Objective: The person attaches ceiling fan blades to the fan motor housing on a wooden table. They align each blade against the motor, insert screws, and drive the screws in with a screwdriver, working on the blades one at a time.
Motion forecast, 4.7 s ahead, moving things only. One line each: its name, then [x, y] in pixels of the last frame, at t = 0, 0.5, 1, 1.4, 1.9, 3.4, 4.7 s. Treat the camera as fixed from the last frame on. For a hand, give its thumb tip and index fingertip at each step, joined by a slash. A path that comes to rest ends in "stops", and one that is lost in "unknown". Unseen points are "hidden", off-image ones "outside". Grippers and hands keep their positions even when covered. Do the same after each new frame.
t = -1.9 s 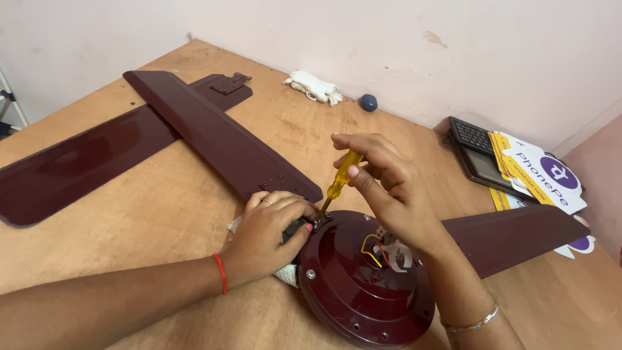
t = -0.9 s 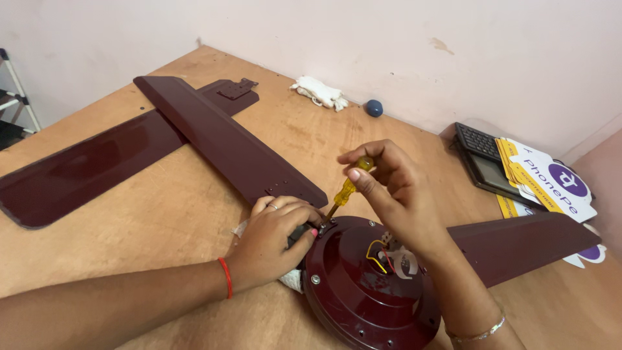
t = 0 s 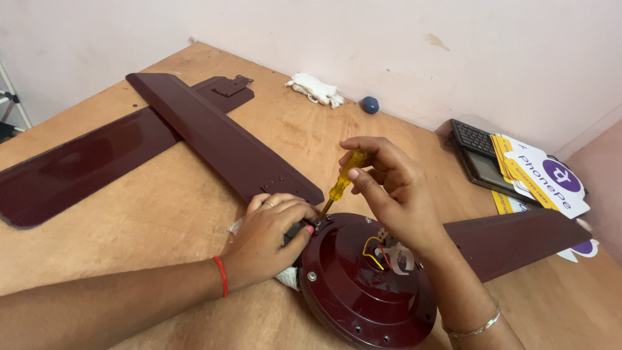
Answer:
right hand: [350, 172]/[343, 148] [341, 178]/[352, 162] [351, 177]/[337, 145] [338, 180]/[350, 165] [346, 173]/[338, 144] [336, 170]/[345, 167] [350, 170]/[341, 135]

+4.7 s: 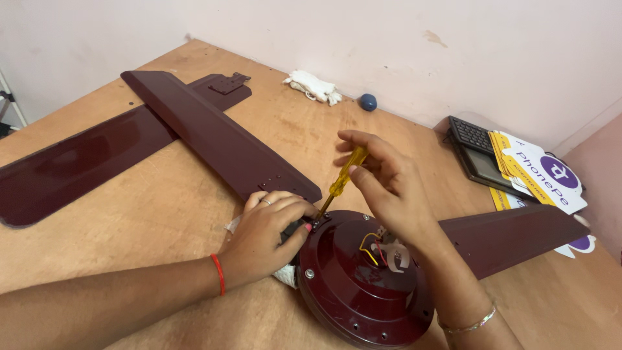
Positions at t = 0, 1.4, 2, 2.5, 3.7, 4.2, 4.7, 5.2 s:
right hand: [347, 168]/[338, 132] [335, 172]/[344, 155] [340, 164]/[346, 153] [345, 163]/[345, 147] [348, 165]/[344, 143] [340, 163]/[347, 156] [345, 164]/[343, 140] [345, 162]/[347, 148]

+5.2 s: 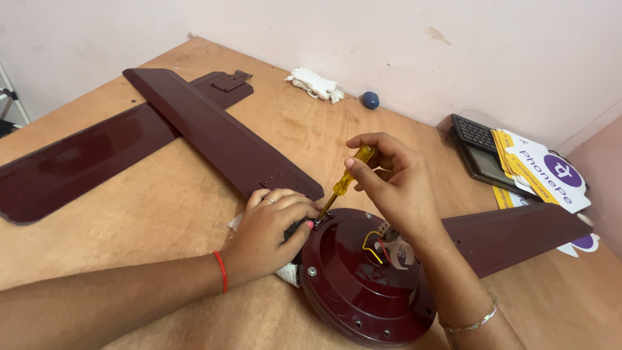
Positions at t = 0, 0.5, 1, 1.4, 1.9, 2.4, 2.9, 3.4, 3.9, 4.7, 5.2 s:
right hand: [348, 161]/[349, 147] [348, 160]/[346, 140] [345, 161]/[347, 151] [351, 163]/[348, 143] [343, 163]/[352, 160] [350, 173]/[342, 136] [347, 169]/[347, 140] [346, 168]/[346, 148] [336, 169]/[349, 154] [353, 173]/[345, 146] [344, 168]/[353, 154]

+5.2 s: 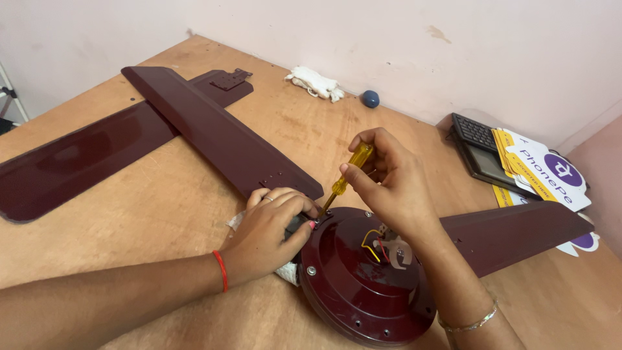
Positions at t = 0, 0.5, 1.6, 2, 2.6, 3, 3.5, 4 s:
left hand: [308, 226]/[311, 220] [309, 225]/[310, 220] [319, 263]/[329, 254] [319, 297]/[332, 286] [313, 304]/[331, 288] [316, 301]/[336, 282] [327, 254]/[331, 219] [317, 241]/[322, 195]
right hand: [344, 166]/[353, 152] [343, 169]/[356, 150] [342, 169]/[354, 158] [342, 172]/[352, 159] [342, 168]/[352, 156] [344, 169]/[354, 156] [340, 171]/[347, 152] [335, 171]/[338, 138]

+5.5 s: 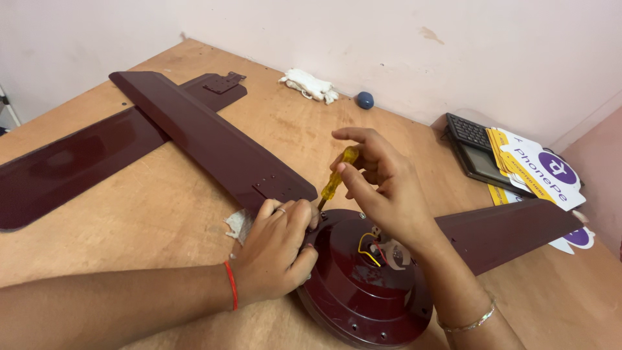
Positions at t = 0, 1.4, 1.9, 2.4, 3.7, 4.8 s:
left hand: [306, 247]/[311, 223] [307, 247]/[315, 195] stops
right hand: [340, 166]/[336, 139] [333, 171]/[334, 149] [334, 176]/[327, 144] [327, 175]/[340, 165] [340, 182]/[327, 152] [322, 176]/[339, 168]

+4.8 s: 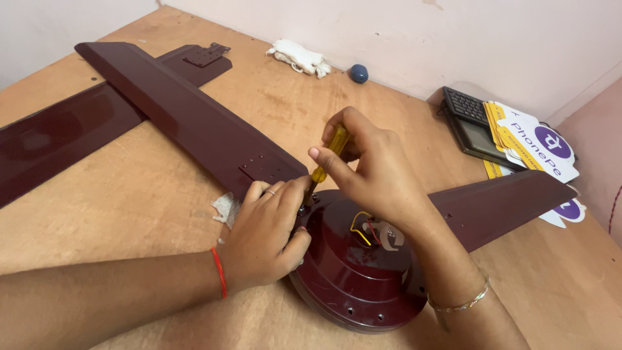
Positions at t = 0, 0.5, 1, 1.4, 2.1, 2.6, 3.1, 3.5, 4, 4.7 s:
yellow-handled screwdriver: [327, 163] [326, 163] [322, 163] [325, 161] [389, 207] [443, 244] [433, 280] [425, 269] [408, 259] [447, 177]
left hand: [300, 231]/[306, 178] [300, 231]/[307, 177] [300, 231]/[305, 179] [300, 231]/[305, 178] [295, 227]/[313, 178] [297, 227]/[315, 193] [292, 211]/[304, 173] [304, 202]/[302, 171] [309, 212]/[303, 169] [304, 202]/[307, 179]
right hand: [312, 152]/[331, 143] [320, 154]/[322, 132] [324, 160]/[305, 112] [317, 155]/[323, 136] [360, 176]/[344, 151] [351, 219]/[373, 220] [345, 210]/[375, 225] [371, 204]/[374, 218] [367, 194]/[385, 204] [382, 150]/[380, 158]

